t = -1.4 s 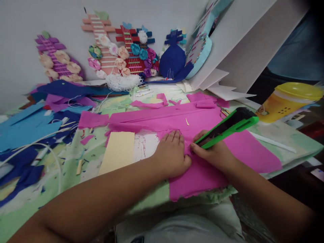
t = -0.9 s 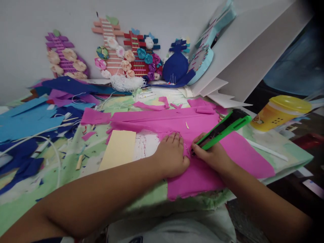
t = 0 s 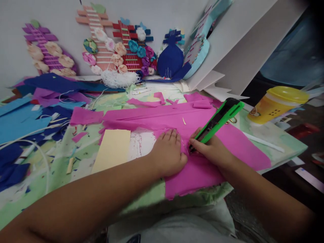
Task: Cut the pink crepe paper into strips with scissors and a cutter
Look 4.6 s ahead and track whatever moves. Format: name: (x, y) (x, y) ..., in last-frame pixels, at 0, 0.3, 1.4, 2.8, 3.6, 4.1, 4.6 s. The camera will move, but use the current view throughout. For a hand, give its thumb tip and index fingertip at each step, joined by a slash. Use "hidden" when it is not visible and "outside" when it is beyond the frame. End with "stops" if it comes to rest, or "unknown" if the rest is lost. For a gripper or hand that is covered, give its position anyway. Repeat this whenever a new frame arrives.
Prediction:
green and black box cutter: (217, 122) (216, 124) (216, 123) (210, 125) (211, 122) (205, 127) (209, 124)
right hand: (191, 140)/(191, 143) (188, 143)/(190, 144) (190, 142)/(193, 146) (189, 142)/(192, 147) (189, 140)/(192, 146) (187, 150)/(190, 152) (188, 145)/(192, 151)

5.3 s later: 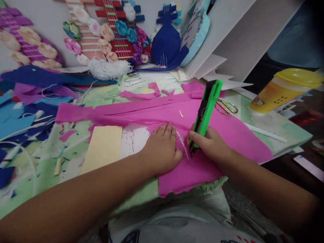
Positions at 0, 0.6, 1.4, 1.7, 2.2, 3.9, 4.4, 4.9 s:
green and black box cutter: (205, 115) (238, 90) (142, 80) (143, 79) (140, 79) (207, 104) stops
gold-handled scissors: (224, 106) (224, 106) (224, 106) (224, 106) (224, 106) (224, 106) (222, 104) (219, 100)
large pink crepe paper sheet: (185, 132) (185, 132) (185, 132) (185, 132) (185, 132) hidden (198, 136) (194, 132)
left hand: (179, 148)/(175, 129) (187, 153)/(175, 132) unknown
right hand: (186, 133)/(190, 141) (199, 121)/(201, 127) (147, 107)/(149, 109) (147, 106)/(149, 110) (144, 104)/(146, 109) (220, 98)/(230, 101) (220, 105)/(226, 107) (217, 109)/(220, 107)

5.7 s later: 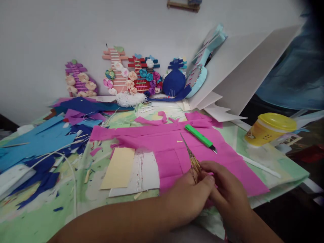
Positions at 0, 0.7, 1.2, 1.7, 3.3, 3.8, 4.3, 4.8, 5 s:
gold-handled scissors: (193, 162) (213, 239) (194, 162) (190, 159) hidden (185, 181) (214, 176) (201, 183) (204, 185)
large pink crepe paper sheet: (190, 152) (190, 152) (190, 152) (190, 152) (190, 152) (190, 152) (190, 152) (185, 158) (188, 160)
left hand: (211, 176)/(214, 178) outside (183, 228)/(183, 208) (190, 231)/(187, 197) (185, 223)/(183, 196) (182, 220)/(182, 195) (178, 218)/(182, 207) (176, 204)/(176, 198) (172, 192)/(173, 187)
right hand: (203, 176)/(198, 169) outside/(205, 232) (205, 127)/(194, 141) (190, 128)/(188, 141) unknown

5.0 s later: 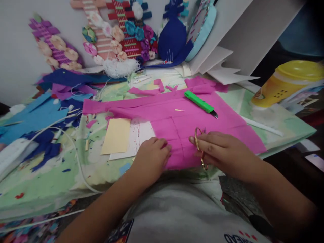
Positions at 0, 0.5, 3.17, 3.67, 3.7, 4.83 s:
gold-handled scissors: (200, 144) (199, 151) (212, 146) (206, 144) stops
large pink crepe paper sheet: (186, 126) (190, 124) (176, 132) (175, 131) (175, 131) (175, 128)
left hand: (169, 153)/(171, 149) (168, 151)/(168, 152) (169, 172)/(174, 167) (171, 169)/(175, 162) (172, 169)/(175, 161) (182, 167)/(182, 160)
right hand: (200, 155)/(186, 146) (201, 174)/(190, 175) (209, 151)/(218, 149) (204, 151)/(213, 149) (204, 150)/(213, 149) (202, 150)/(207, 149)

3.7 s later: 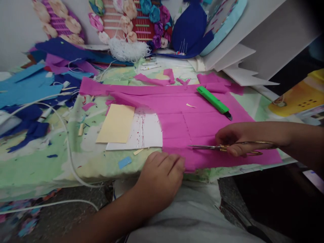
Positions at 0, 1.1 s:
left hand: (181, 171)/(185, 162) (191, 170)/(191, 162)
right hand: (226, 155)/(230, 154) (222, 154)/(222, 153)

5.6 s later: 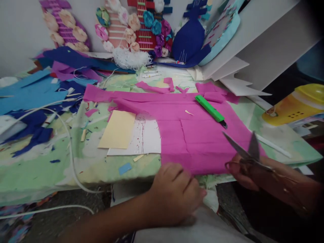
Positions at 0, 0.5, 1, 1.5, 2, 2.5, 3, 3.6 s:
gold-handled scissors: hidden hidden (225, 159) (222, 157) (220, 156) (203, 155) stops
large pink crepe paper sheet: (195, 132) (193, 133) (192, 133) (193, 132) (193, 131) (190, 132) (187, 130) (185, 129)
left hand: (203, 192)/(193, 188) (176, 178)/(179, 171) (174, 177)/(178, 174) (175, 174)/(176, 175) (172, 172)/(175, 173) (172, 177)/(178, 177) (172, 180)/(177, 177) (173, 180)/(177, 179)

